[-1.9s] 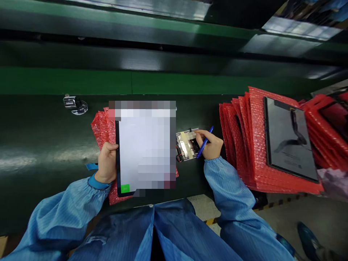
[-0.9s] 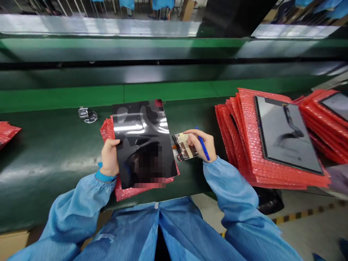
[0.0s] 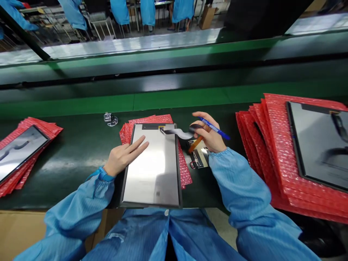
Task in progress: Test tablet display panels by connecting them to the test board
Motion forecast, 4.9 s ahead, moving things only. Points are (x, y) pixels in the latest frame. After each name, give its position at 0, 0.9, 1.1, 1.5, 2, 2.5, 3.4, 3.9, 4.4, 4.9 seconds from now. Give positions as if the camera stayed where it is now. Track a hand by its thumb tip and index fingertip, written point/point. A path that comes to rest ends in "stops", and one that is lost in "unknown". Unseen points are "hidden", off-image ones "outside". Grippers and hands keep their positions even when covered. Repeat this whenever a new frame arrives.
tablet display panel with black flex cable: (152, 165) (155, 152) (155, 152) (155, 152) (155, 152) (155, 154) (214, 180) outside (246, 166) (246, 166)
tablet display panel with black flex cable: hidden hidden hidden hidden hidden hidden (151, 156) (160, 158) (154, 155) (154, 153)
blue pen: (214, 128) (181, 157) (180, 157) (180, 158) (199, 143) (179, 146) (342, 217) outside (278, 164) (177, 176)
orange ribbon cable of the test board: (195, 144) (167, 155) (166, 155) (165, 156) (184, 148) (170, 158) stops
red bubble wrap bag: (182, 161) (182, 161) (182, 161) (182, 161) (182, 161) (158, 190) (170, 162) outside (270, 154) (270, 154)
left hand: (134, 149)/(149, 145) (162, 156)/(163, 157) (164, 156)/(163, 159) (162, 158)/(161, 159) (136, 141)/(139, 143) (133, 147)/(132, 152) (183, 171)/(166, 149) (164, 158)/(161, 145) (141, 138)/(145, 135) (150, 147)/(153, 138)
right hand: (190, 128)/(193, 118) (169, 153)/(177, 153) (168, 154)/(176, 153) (166, 155)/(175, 154) (180, 136)/(187, 141) (170, 145)/(177, 144) (269, 176)/(339, 116) outside unknown

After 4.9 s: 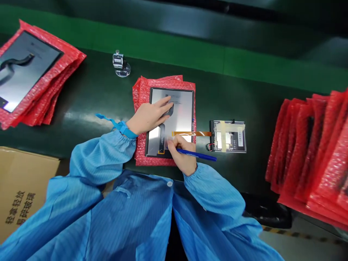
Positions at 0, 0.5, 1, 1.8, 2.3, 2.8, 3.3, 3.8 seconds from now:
blue pen: (196, 154) (213, 153) (223, 132) (215, 134) (210, 135) (208, 137) (208, 139) (185, 158)
orange ribbon cable of the test board: (191, 133) (191, 133) (194, 131) (193, 126) (194, 127) (193, 128) (197, 125) (201, 122)
left hand: (167, 116)/(172, 105) (168, 119)/(172, 108) (175, 109)/(174, 118) (185, 122)/(181, 126) (184, 124)/(180, 129) (182, 127)/(181, 130) (187, 134)/(184, 136) (158, 105)/(146, 112)
right hand: (168, 141)/(176, 151) (191, 132)/(191, 136) (199, 124)/(212, 126) (192, 123)/(209, 126) (189, 126)/(203, 129) (188, 127)/(202, 130) (186, 132)/(201, 134) (174, 153)/(179, 129)

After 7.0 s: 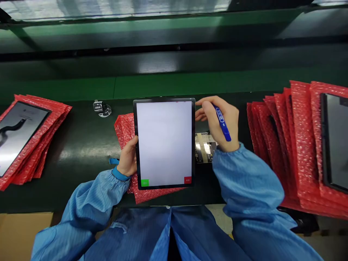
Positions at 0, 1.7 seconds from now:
blue pen: (222, 123) (252, 158)
left hand: (139, 135)/(145, 134) (143, 141)/(149, 144)
right hand: (200, 103)/(195, 107) (188, 160)/(197, 161)

